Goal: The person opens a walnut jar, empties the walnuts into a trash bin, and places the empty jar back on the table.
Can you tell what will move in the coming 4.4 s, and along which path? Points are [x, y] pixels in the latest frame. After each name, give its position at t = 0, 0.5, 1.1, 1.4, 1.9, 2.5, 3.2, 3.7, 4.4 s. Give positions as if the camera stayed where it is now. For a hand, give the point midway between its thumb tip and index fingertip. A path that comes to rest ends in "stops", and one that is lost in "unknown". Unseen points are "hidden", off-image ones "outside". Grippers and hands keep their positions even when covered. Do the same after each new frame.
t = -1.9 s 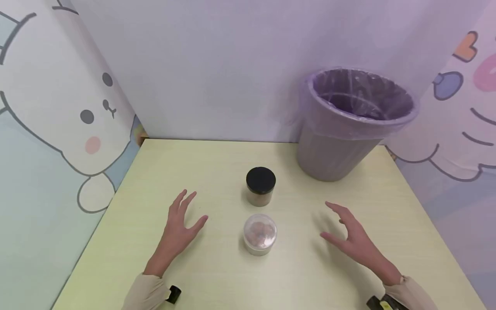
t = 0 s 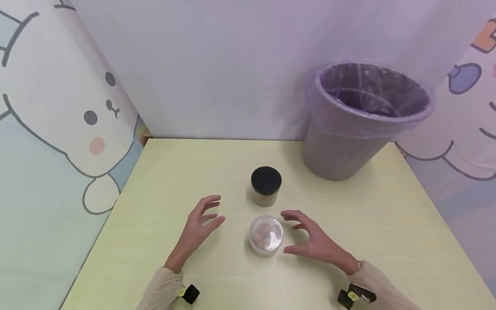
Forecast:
clear plastic jar of walnuts: [266, 239] [266, 239] [266, 238] [267, 239] [272, 234] stops
left hand: [220, 209] [227, 210] [236, 211] [238, 212] [245, 217] [257, 223] [271, 238] [271, 240] [265, 227]
right hand: [285, 234] [276, 237] [267, 240] [268, 240] [273, 236] [273, 236] [273, 233] stops

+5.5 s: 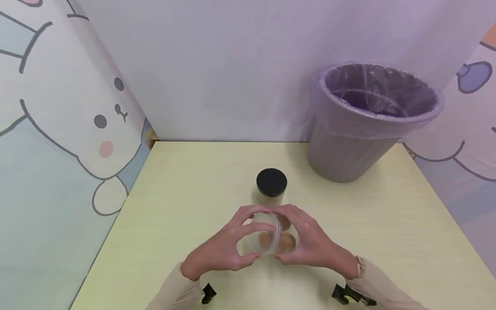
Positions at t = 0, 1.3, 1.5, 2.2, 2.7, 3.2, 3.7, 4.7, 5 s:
left hand: [267, 247] [268, 250] [267, 249] [270, 237] [269, 236] [268, 246] [267, 245] [269, 241] [266, 247]

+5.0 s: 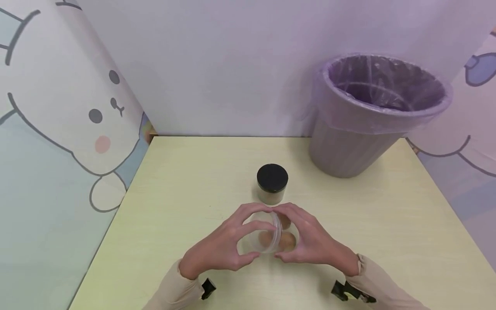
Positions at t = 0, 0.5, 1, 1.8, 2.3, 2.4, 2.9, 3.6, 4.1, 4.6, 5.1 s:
clear round jar lid: [266, 232] [267, 233] [265, 234] [267, 234] [267, 234] [267, 234] [267, 234] [267, 233] [268, 233] [264, 234] [254, 233]

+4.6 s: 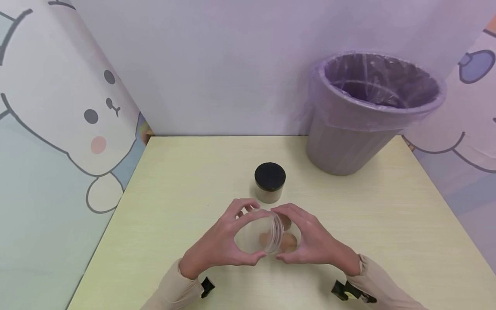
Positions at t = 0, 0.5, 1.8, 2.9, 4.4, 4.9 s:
clear plastic jar of walnuts: [282, 233] [285, 231] [292, 223] [308, 205] [340, 179] [346, 175]
clear round jar lid: [262, 232] [252, 231] [239, 223] [233, 218] [225, 217] [222, 218]
left hand: [267, 239] [262, 236] [249, 226] [241, 221] [232, 219] [230, 220]
right hand: [275, 237] [279, 235] [292, 226] [309, 210] [342, 183] [350, 180]

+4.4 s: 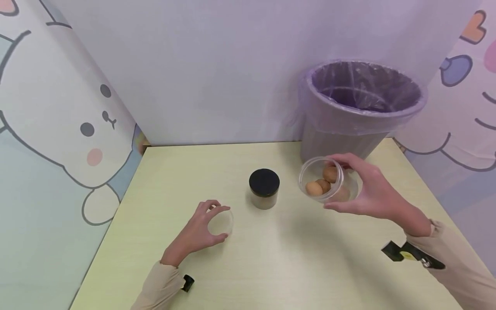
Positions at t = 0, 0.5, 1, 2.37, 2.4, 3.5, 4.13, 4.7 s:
clear plastic jar of walnuts: [329, 181] [334, 178] [342, 172] [366, 158] [367, 157] [392, 139] [404, 127] [415, 117]
left hand: [227, 225] [225, 227] [224, 227] [226, 193] [226, 192] [245, 155] [256, 138] [259, 125]
right hand: [331, 186] [338, 182] [346, 177] [373, 163] [373, 162] [398, 144] [409, 132] [418, 120]

